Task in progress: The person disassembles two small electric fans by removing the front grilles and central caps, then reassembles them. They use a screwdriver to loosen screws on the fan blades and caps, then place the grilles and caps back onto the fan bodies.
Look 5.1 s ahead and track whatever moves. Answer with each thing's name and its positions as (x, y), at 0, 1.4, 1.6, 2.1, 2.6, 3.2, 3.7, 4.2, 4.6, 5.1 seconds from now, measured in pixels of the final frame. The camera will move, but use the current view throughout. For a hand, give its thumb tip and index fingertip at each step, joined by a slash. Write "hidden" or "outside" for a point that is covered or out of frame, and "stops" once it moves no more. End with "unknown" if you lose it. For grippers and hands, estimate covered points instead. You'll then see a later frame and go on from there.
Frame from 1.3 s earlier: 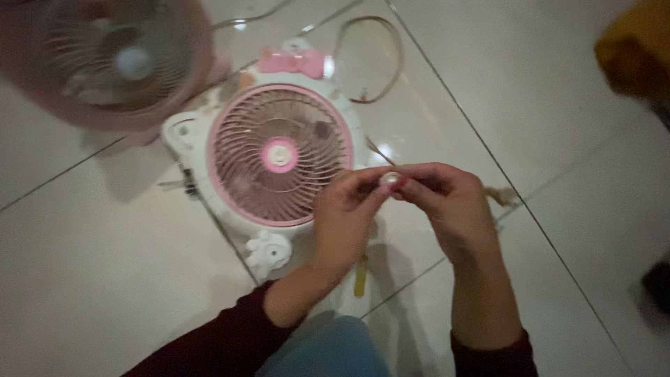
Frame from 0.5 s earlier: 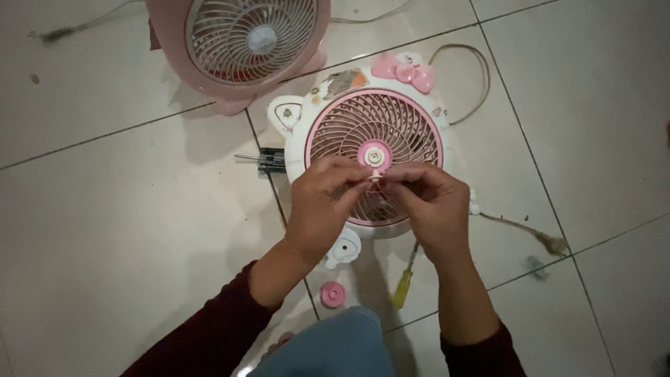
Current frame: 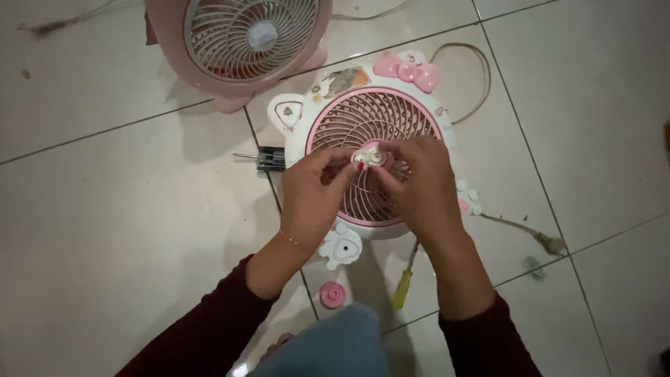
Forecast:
small white plastic hub piece: (360, 158) (368, 148) (364, 147) (373, 157) (374, 155) (362, 136) (372, 156) (371, 157) (373, 159) (375, 162)
round pink fan grille: (375, 156) (367, 162) (369, 159) (455, 127) (453, 135) (377, 154) stops
left hand: (357, 165)/(353, 153) (361, 154)/(361, 148) (358, 153)/(359, 143) (366, 161)/(364, 154) (370, 158)/(362, 154) (355, 142)/(356, 137) (364, 157)/(364, 148) (365, 154)/(362, 148) (367, 160)/(364, 154) (357, 171)/(360, 160)
right hand: (378, 172)/(385, 148) (412, 139)/(435, 129) (416, 137)/(427, 143) (518, 131)/(500, 131) (515, 147)/(497, 143) (439, 130)/(443, 133) (407, 146)/(426, 125) (380, 160)/(376, 143) (388, 160)/(373, 142) (384, 175)/(386, 161)

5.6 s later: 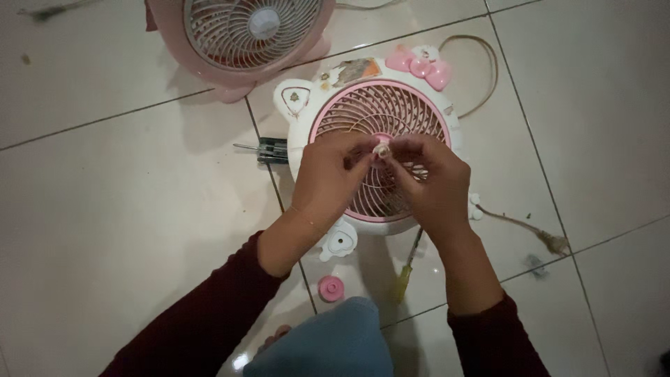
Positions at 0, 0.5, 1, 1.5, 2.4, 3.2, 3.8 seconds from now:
small white plastic hub piece: (382, 151) (378, 151) (379, 151) (372, 137) stops
left hand: (372, 157)/(375, 139) (370, 159)/(371, 144) (373, 160)/(374, 135) (503, 186)/(510, 166) (524, 208)/(528, 202) (552, 211)/(559, 209) (531, 236)/(539, 225)
right hand: (390, 159)/(396, 146) (389, 156)/(389, 138) (391, 154)/(395, 133) (503, 171)/(506, 162) (540, 220)/(546, 216) (554, 217)/(569, 218) (508, 223)/(495, 220)

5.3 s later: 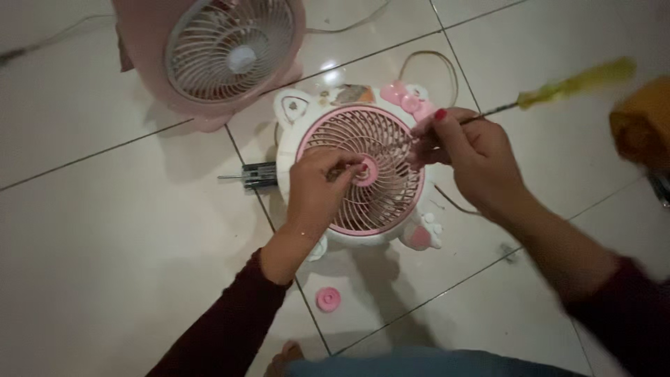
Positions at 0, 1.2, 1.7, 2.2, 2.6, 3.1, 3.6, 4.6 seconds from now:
yellow-handled screwdriver: (520, 103) (494, 120) (484, 124) (473, 125) (473, 124) (465, 136) (450, 156) (464, 115)
left hand: (359, 169)/(358, 157) (369, 189)/(372, 159) (371, 192)/(361, 172) (370, 188)/(360, 174) (368, 188)/(361, 172) (369, 184)/(361, 175) (369, 184)/(360, 171) (369, 188)/(363, 177)
right hand: (440, 115)/(416, 137) (428, 144)/(421, 149) (418, 153)/(412, 150) (411, 153)/(407, 150) (410, 153)/(405, 150) (405, 165)/(402, 160) (398, 177)/(397, 164) (406, 149)/(401, 144)

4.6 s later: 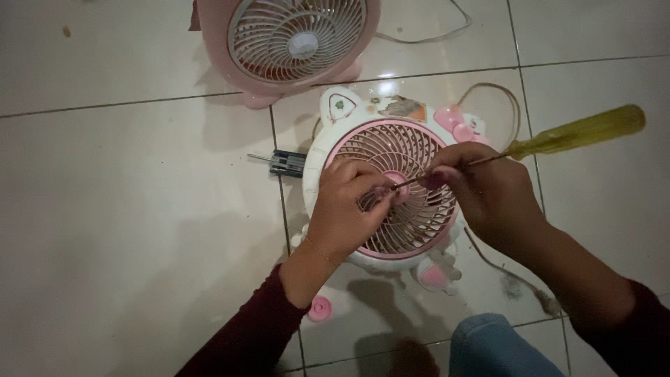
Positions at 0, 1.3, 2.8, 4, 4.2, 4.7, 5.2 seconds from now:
yellow-handled screwdriver: (514, 151) (529, 143) (523, 153) (511, 159) (511, 157) (512, 158) (524, 164)

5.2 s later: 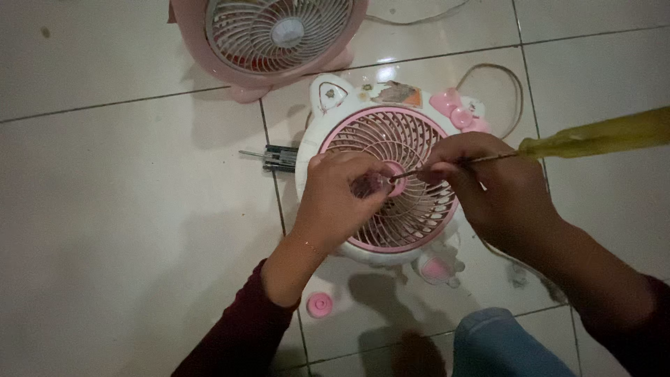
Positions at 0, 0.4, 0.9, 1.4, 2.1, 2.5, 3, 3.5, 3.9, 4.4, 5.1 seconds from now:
yellow-handled screwdriver: (527, 150) (525, 172) (538, 175) (533, 177) (547, 176) (403, 147) (411, 142) (415, 145) (389, 162) (411, 145) (584, 119)
left hand: (387, 192)/(386, 175) (389, 190)/(385, 177) (395, 182)/(392, 170) (393, 186)/(389, 172) (395, 183)/(390, 169) (388, 186)/(398, 170) (387, 178)/(386, 156) (394, 184)/(390, 168) (394, 184)/(388, 172) (396, 187)/(390, 170) (394, 182)/(389, 163)
right hand: (440, 168)/(437, 159) (435, 182)/(435, 173) (438, 181)/(440, 173) (435, 188)/(437, 174) (448, 170)/(445, 165) (415, 174)/(397, 174) (402, 175)/(401, 187) (408, 181)/(410, 176) (409, 183)/(414, 170) (426, 175)/(429, 161) (514, 144)/(516, 134)

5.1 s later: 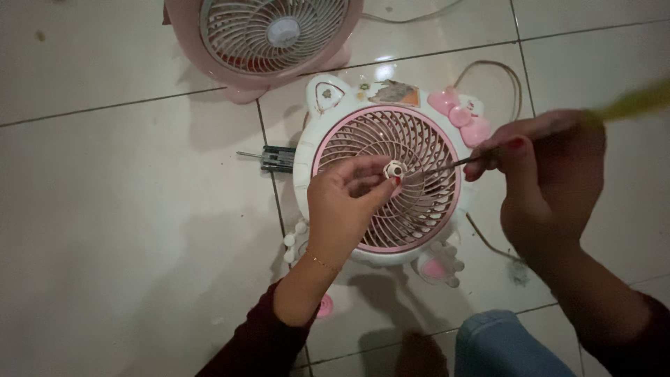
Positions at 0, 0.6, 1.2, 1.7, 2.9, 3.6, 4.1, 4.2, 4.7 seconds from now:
yellow-handled screwdriver: (588, 118) (593, 140) (418, 162) (412, 164) (406, 168) (403, 172) (397, 177) stops
right hand: (516, 143)/(518, 133) (513, 144)/(528, 136) (416, 185)/(421, 170) (412, 184)/(418, 170) (413, 186)/(419, 168) (415, 188)/(416, 170) (415, 191)/(414, 173) (414, 191)/(412, 173) (412, 194)/(419, 179)

